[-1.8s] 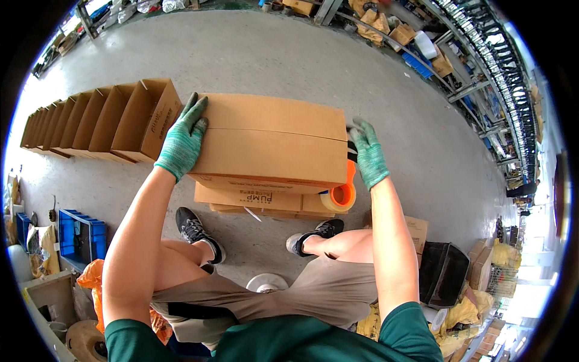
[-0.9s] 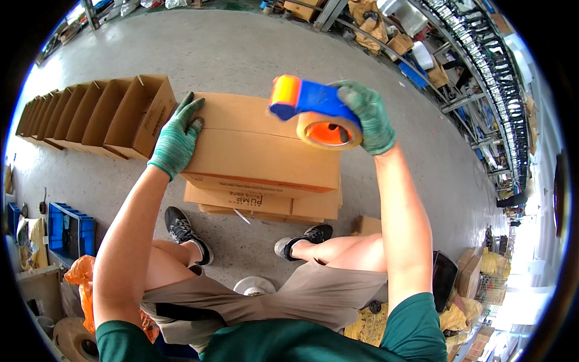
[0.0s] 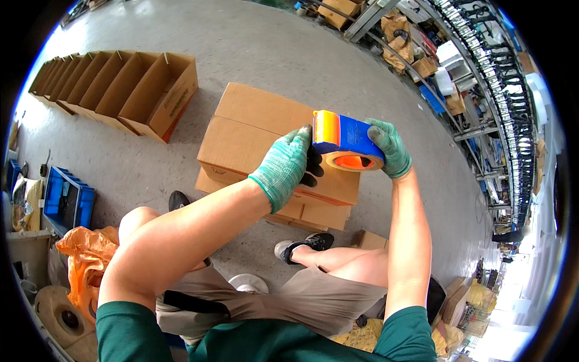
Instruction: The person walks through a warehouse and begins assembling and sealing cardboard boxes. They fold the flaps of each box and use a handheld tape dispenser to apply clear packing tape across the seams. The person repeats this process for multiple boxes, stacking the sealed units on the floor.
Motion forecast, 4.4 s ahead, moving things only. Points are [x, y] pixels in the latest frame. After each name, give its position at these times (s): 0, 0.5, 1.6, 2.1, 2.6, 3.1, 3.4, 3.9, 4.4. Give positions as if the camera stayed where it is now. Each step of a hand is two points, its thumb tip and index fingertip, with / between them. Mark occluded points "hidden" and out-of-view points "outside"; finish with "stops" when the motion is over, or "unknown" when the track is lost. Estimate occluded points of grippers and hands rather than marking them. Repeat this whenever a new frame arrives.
blue and orange tape dispenser: [348, 141] [332, 133] [349, 140] [403, 178] [361, 182] [351, 189] [349, 188] [345, 187] [342, 187]
printed cardboard box: [271, 143] [271, 143] [286, 148] [292, 146] [288, 148] [284, 147] [281, 145] [289, 149] [294, 130]
left hand: [307, 126]/[320, 146] [197, 89]/[205, 96] [232, 103]/[243, 102] [238, 112]/[237, 99] [241, 117]/[237, 100] [240, 117]/[243, 98] [246, 122]/[241, 97] [231, 104]/[229, 108] [179, 51]/[213, 75]
right hand: [369, 129]/[363, 140] [346, 126]/[347, 134] [361, 131]/[367, 142] [403, 180]/[403, 168] [360, 193]/[362, 184] [338, 182]/[343, 171] [314, 110]/[331, 89] [361, 137]/[364, 128] [376, 164]/[383, 132]

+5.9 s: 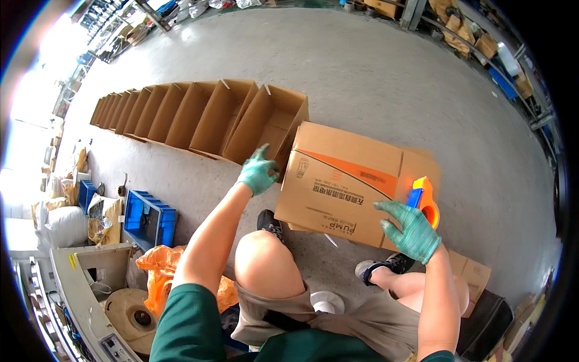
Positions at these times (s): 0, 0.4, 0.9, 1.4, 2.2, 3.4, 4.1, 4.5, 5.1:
blue and orange tape dispenser: [423, 203] [423, 203] [423, 203] [420, 199] [427, 194] [433, 251] stops
printed cardboard box: [269, 127] [257, 125] [220, 115] [213, 120] stops
printed cardboard box: [353, 186] [353, 186] [353, 186] [355, 188] [353, 170] [358, 163] [375, 174] [368, 183] [369, 187]
row of open cardboard boxes: [167, 114] [162, 115] [150, 111] [138, 115] stops
left hand: [275, 174]/[276, 163] [256, 152]/[258, 142] [221, 142]/[218, 132] [286, 161]/[290, 163] [264, 123]/[268, 117] [246, 150]/[243, 117] [298, 153]/[290, 142] [308, 147]/[284, 115] [299, 146]/[289, 122]
right hand: [385, 223]/[379, 205] [379, 222]/[372, 205] [385, 219]/[381, 203] [404, 221]/[405, 204] [408, 196]/[408, 197] [445, 195]/[449, 174] [438, 180]/[437, 164] [441, 164]/[448, 145] [427, 177]/[431, 158]

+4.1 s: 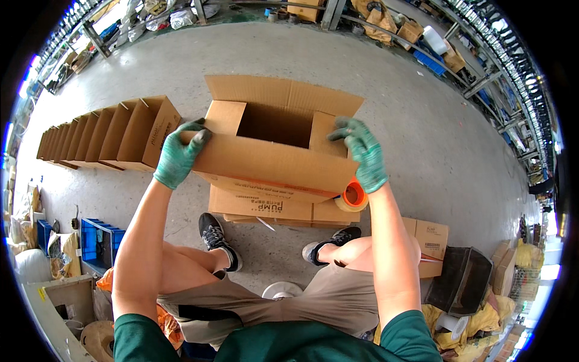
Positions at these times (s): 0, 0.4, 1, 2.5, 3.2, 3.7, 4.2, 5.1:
blue and orange tape dispenser: [353, 195] [353, 195] [353, 195] [307, 125] [319, 134] [301, 135] [284, 140] [419, 147]
printed cardboard box: [276, 140] [273, 151] [274, 154] [269, 152] [231, 164] [231, 164] [231, 164] [265, 154]
left hand: [210, 137]/[206, 133] [221, 134]/[201, 113] [213, 134]/[206, 118] [210, 136]/[210, 116] [268, 124]/[291, 150] [249, 126]/[250, 131] [187, 145]/[196, 147] [214, 132]/[223, 126]
right hand: [345, 138]/[340, 124] [345, 124]/[351, 108] [336, 140]/[337, 124] [325, 105]/[317, 102] [337, 124]/[335, 128] [323, 134]/[326, 133] [302, 139]/[315, 135] [421, 146]/[429, 147]

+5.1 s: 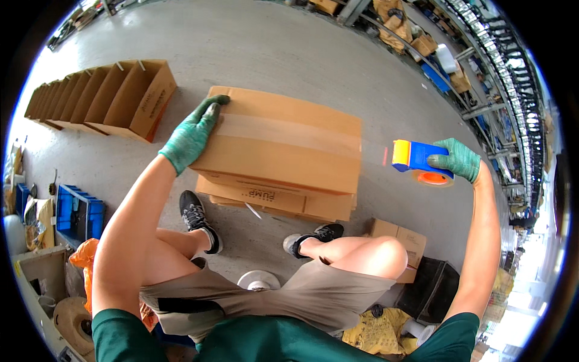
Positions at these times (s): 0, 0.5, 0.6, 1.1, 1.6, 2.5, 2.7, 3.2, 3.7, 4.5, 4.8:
blue and orange tape dispenser: [422, 161] [381, 164] [372, 162] [357, 173] [366, 189] [366, 189] [366, 189] [366, 189] [366, 189] [366, 189] [317, 132]
printed cardboard box: [143, 100] [143, 100] [143, 100] [143, 100] [143, 100] [143, 100] [143, 100] [143, 100] [143, 100] [101, 89] [99, 96]
printed cardboard box: [279, 142] [290, 144] [287, 144] [281, 142] [283, 144] [273, 122] [248, 99] [175, 97] [173, 100] [129, 91] [126, 93]
row of open cardboard boxes: [72, 99] [72, 99] [72, 99] [72, 99] [72, 99] [72, 99] [72, 99] [72, 99] [72, 99] [63, 94] [57, 98]
left hand: [217, 108]/[226, 103] [228, 124]/[224, 105] [229, 125]/[224, 106] [233, 127]/[226, 102] [228, 121]/[219, 96] [161, 71]/[193, 90] [166, 109]/[172, 111] [144, 130]/[147, 132] [180, 135]/[179, 120] [137, 119]/[132, 111] [163, 118]/[166, 114]
right hand: [425, 161]/[430, 163] [370, 164]/[367, 144] [366, 173]/[362, 155] [350, 153]/[343, 154] [252, 106]/[260, 88] [355, 156]/[371, 115] [339, 148]/[344, 109] [326, 160]/[327, 130] [309, 182]/[300, 165] [308, 176]/[302, 165] [337, 178]/[339, 156]

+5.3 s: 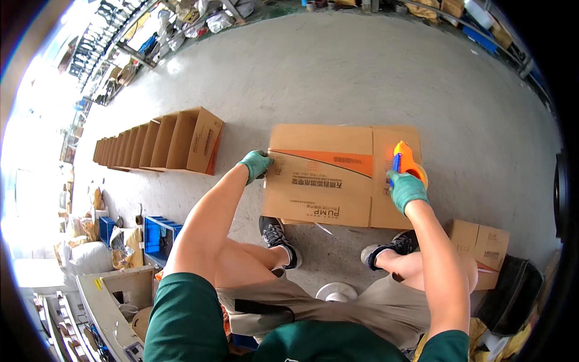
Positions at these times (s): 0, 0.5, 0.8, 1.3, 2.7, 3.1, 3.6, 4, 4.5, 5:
blue and orange tape dispenser: [408, 167] [430, 173] [405, 214] [405, 214] [405, 214] [405, 214] [405, 214] [422, 179] [404, 125] [362, 153]
printed cardboard box: [342, 176] [305, 135] [310, 139] [297, 153] [328, 163] [326, 165] [324, 166] [327, 169] [322, 167] [299, 176]
left hand: [273, 160]/[274, 158] [219, 133]/[218, 126] [209, 146]/[205, 132] [211, 151]/[205, 133] [273, 144]/[259, 121] [264, 144]/[259, 125] [270, 141]/[262, 122] [268, 142]/[264, 122] [268, 143]/[264, 122] [264, 135]/[255, 114]
right hand: [395, 188]/[393, 176] [405, 177]/[409, 172] [397, 175]/[399, 150] [396, 153]/[388, 126] [398, 136]/[400, 120] [380, 152]/[383, 131] [389, 148]/[387, 129] [399, 199]/[400, 188] [443, 114]/[428, 93] [389, 130]/[388, 131]

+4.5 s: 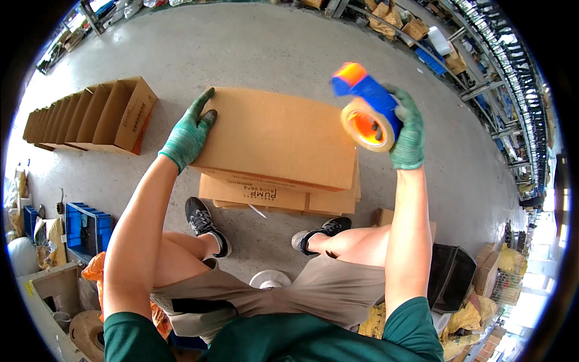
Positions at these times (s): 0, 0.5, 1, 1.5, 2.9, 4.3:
blue and orange tape dispenser: [366, 108] [326, 125] [329, 127] [310, 125] [425, 165] [353, 176]
printed cardboard box: [276, 138] [265, 138] [231, 138] [231, 138] [274, 136] [275, 135]
left hand: [213, 114]/[212, 92] [214, 103]/[211, 79] [285, 110]/[303, 139] [244, 105]/[237, 104] [215, 108]/[224, 98] [222, 117]/[220, 91]
right hand: [398, 106]/[385, 89] [349, 111]/[344, 114] [355, 114]/[353, 115] [334, 122]/[337, 121] [436, 162]/[435, 156] [291, 94]/[300, 79]

